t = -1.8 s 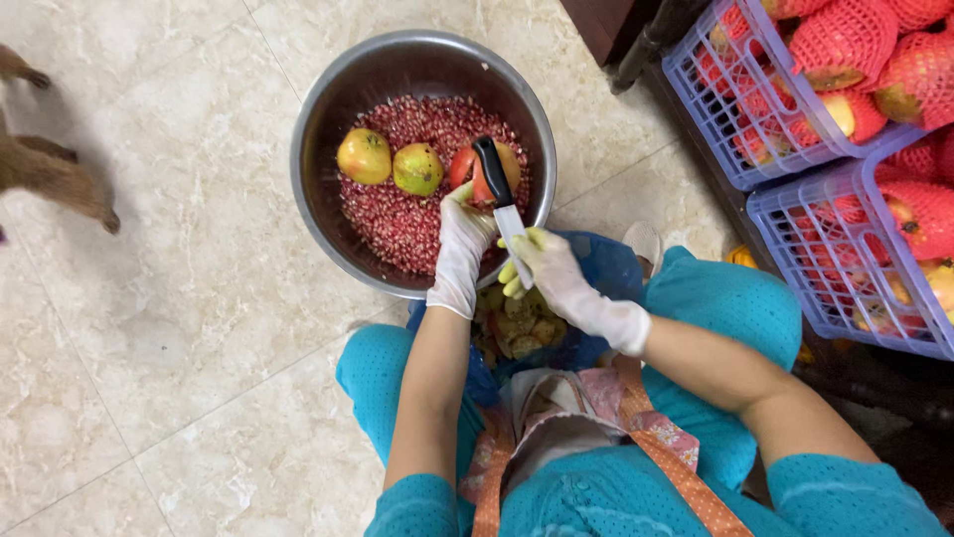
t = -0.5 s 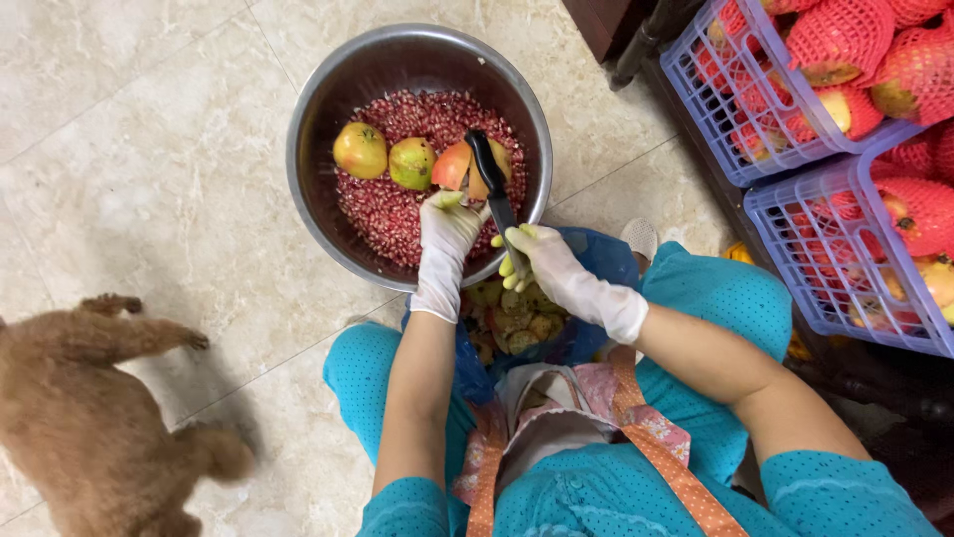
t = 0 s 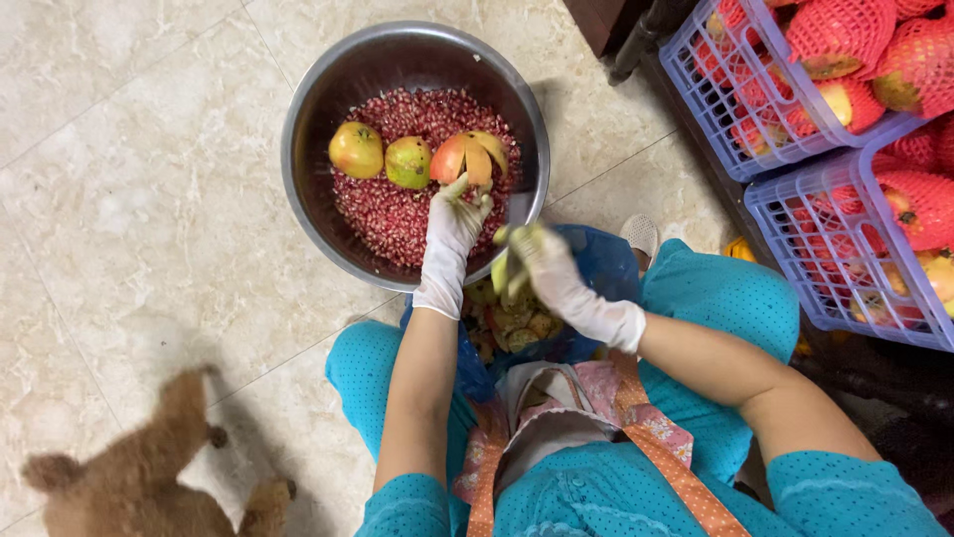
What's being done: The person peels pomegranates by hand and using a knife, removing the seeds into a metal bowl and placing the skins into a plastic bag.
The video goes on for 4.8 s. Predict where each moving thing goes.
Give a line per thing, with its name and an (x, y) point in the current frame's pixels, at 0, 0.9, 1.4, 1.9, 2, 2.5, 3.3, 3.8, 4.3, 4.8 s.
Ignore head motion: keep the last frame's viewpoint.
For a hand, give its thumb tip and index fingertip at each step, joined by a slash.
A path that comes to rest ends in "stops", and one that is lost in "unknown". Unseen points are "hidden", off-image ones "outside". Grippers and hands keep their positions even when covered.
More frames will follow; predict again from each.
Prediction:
black-handled knife: (519, 206) (500, 175) (511, 184) (505, 183) (503, 189) (480, 212) (454, 205) (477, 182) (463, 213) (473, 206)
split red-yellow pomegranate: (465, 161) (452, 167) (459, 161) (460, 159) (459, 160) (477, 168) (414, 181) (421, 189) (455, 173) (448, 172)
whole green-red pomegranate: (408, 161) (408, 161) (408, 161) (408, 161) (408, 161) (408, 161) (408, 161) (433, 142) (467, 97) (467, 97)
left hand: (463, 180)/(466, 171) (437, 174)/(444, 166) (450, 167)/(442, 147) (457, 168)/(465, 154) (453, 167)/(468, 158) (459, 168)/(478, 158) (394, 184)/(405, 162) (407, 190)/(413, 173) (428, 176)/(443, 158) (431, 173)/(444, 155)
right hand: (520, 233)/(503, 243) (520, 211)/(508, 226) (526, 211)/(518, 231) (523, 218)/(513, 237) (521, 220)/(509, 238) (518, 240)/(508, 249) (488, 250)/(480, 253) (509, 206)/(520, 205) (498, 244)/(495, 252) (501, 234)/(497, 245)

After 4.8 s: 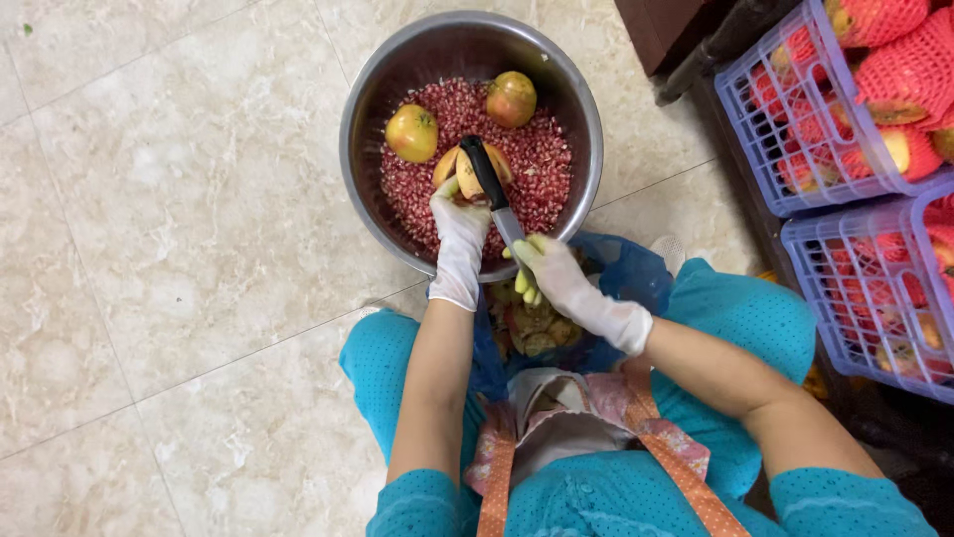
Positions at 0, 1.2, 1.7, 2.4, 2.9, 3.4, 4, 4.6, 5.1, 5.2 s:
black-handled knife: (499, 206) (514, 193) (523, 187) (498, 198) (533, 188) (503, 177) (518, 176) (568, 175) (500, 203) (559, 193)
right hand: (524, 235)/(518, 247) (542, 223)/(526, 239) (548, 213)/(533, 229) (527, 226)/(515, 245) (520, 247)/(510, 261) (525, 234)/(517, 242) (538, 215)/(526, 230) (534, 231)/(522, 241) (522, 250)/(514, 259) (526, 248)/(517, 250)

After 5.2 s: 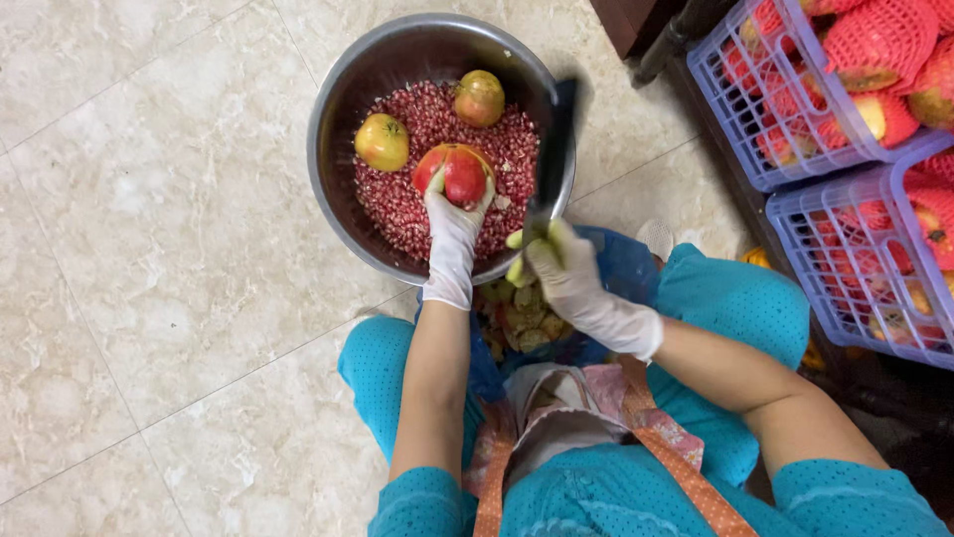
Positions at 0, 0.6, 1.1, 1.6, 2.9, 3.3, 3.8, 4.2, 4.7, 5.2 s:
black-handled knife: (546, 186) (536, 184) (495, 186) (496, 197) (620, 188) (513, 213) (560, 141) (630, 103) (609, 183) (619, 174)
split red-yellow pomegranate: (453, 175) (455, 171) (455, 170) (461, 168) (441, 179) (476, 171) (471, 182) (459, 176) (492, 194) (486, 194)
left hand: (441, 173)/(456, 166) (439, 174)/(453, 160) (451, 180)/(457, 168) (442, 172)/(455, 171) (422, 194)/(399, 152) (454, 191)/(423, 143) (461, 191)/(419, 150) (447, 184)/(466, 193) (476, 202)/(488, 208) (472, 207)/(486, 216)
right hand: (517, 246)/(510, 248) (518, 246)/(507, 251) (526, 235)/(517, 242) (524, 230)/(518, 242) (645, 220)/(627, 231) (543, 239)/(534, 250) (549, 232)/(536, 242) (579, 177)/(582, 167) (543, 192)/(547, 181) (548, 185)/(543, 177)

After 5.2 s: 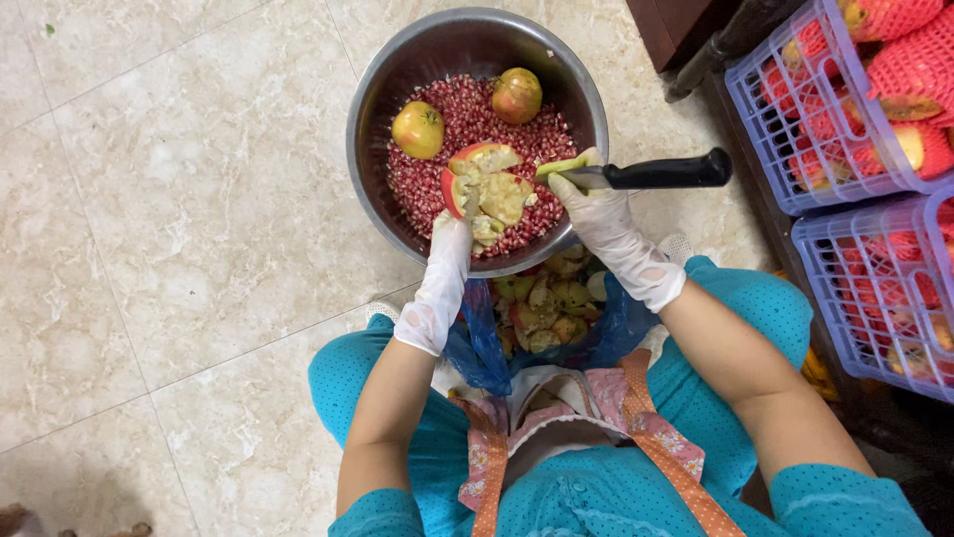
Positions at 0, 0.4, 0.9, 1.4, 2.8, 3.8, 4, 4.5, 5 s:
black-handled knife: (619, 176) (580, 188) (618, 182) (608, 160) (604, 170) (501, 177) (515, 163) (526, 144) (485, 198)
split red-yellow pomegranate: (486, 188) (499, 199) (492, 192) (512, 220) (505, 226) (499, 236) (499, 239) (500, 240) (489, 234)
left hand: (471, 200)/(484, 210) (477, 202)/(490, 204) (478, 201)/(495, 216) (513, 219)/(506, 182) (502, 226)/(495, 177) (499, 222)/(493, 186) (504, 226)/(499, 189) (508, 226)/(504, 195) (481, 215)/(479, 192)
right hand: (548, 181)/(544, 173) (533, 203)/(541, 189) (554, 175)/(554, 162) (538, 182)/(532, 179) (538, 188)/(529, 182) (507, 200)/(518, 198) (511, 188)/(511, 190) (519, 183)/(506, 191) (498, 212)/(505, 189)

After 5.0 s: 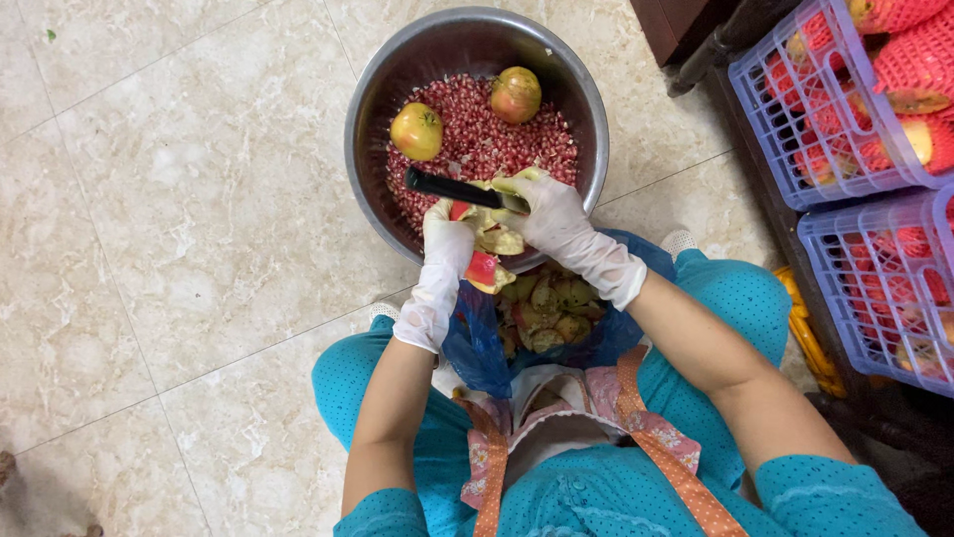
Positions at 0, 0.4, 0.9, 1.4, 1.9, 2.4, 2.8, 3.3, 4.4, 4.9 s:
black-handled knife: (484, 197) (497, 161) (517, 140) (526, 142) (524, 147) (553, 141) (558, 160) (517, 187) (601, 129) (601, 145)
split red-yellow pomegranate: (489, 233) (495, 230) (500, 231) (496, 224) (496, 218) (471, 222) (490, 232) (500, 239) hidden hidden
left hand: (481, 214)/(479, 190) (488, 222)/(490, 188) (491, 237)/(496, 186) (485, 231)/(489, 181) (491, 227)/(487, 167) (459, 219)/(466, 163) (479, 231)/(481, 180) (495, 239)/(486, 195) (541, 335)/(543, 324) (441, 192)/(440, 190)
right hand: (498, 210)/(505, 187) (502, 203)/(506, 188) (511, 195)/(508, 184) (516, 199)/(512, 179) (523, 194)/(528, 178) (548, 178)/(541, 173) (540, 201)/(543, 187) (528, 210)/(539, 197) (558, 174)/(561, 162) (584, 172)/(559, 166)

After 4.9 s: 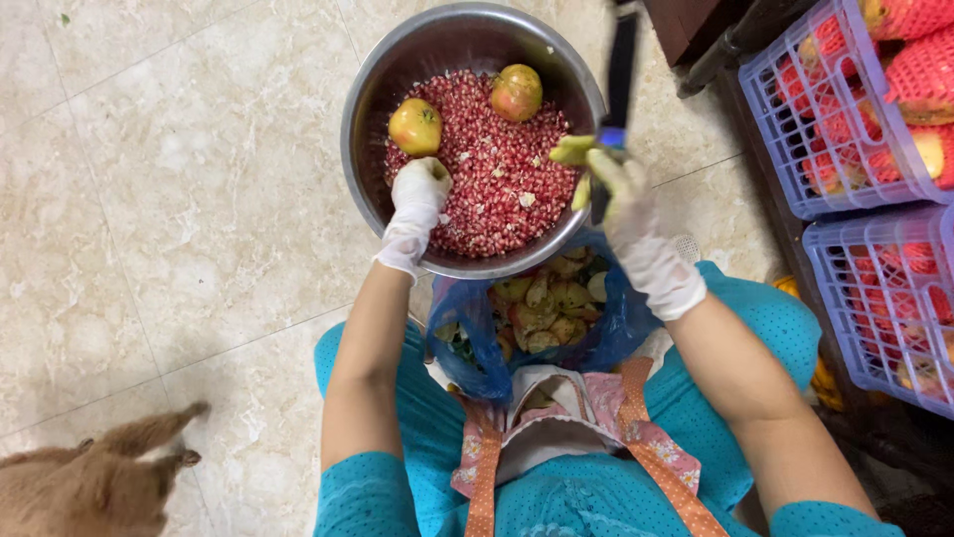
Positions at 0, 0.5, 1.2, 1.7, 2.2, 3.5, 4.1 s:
black-handled knife: (614, 127) (622, 207) (587, 220) (593, 225) (587, 193) (555, 201) (555, 201)
small white pith piece: (526, 198) (526, 198) (526, 198) (526, 198) (526, 198) (508, 177) (514, 183)
left hand: (447, 175)/(445, 173) (455, 178)/(453, 178) (451, 202)/(449, 204) (488, 178)/(492, 174) (496, 180)/(500, 169) (503, 194)/(512, 190) (497, 193)/(509, 194)
right hand: (595, 154)/(570, 148) (563, 189)/(544, 165) (567, 220)/(543, 162) (577, 219)/(558, 179) (557, 193)/(553, 167) (521, 188)/(520, 185) (528, 173)/(521, 180)

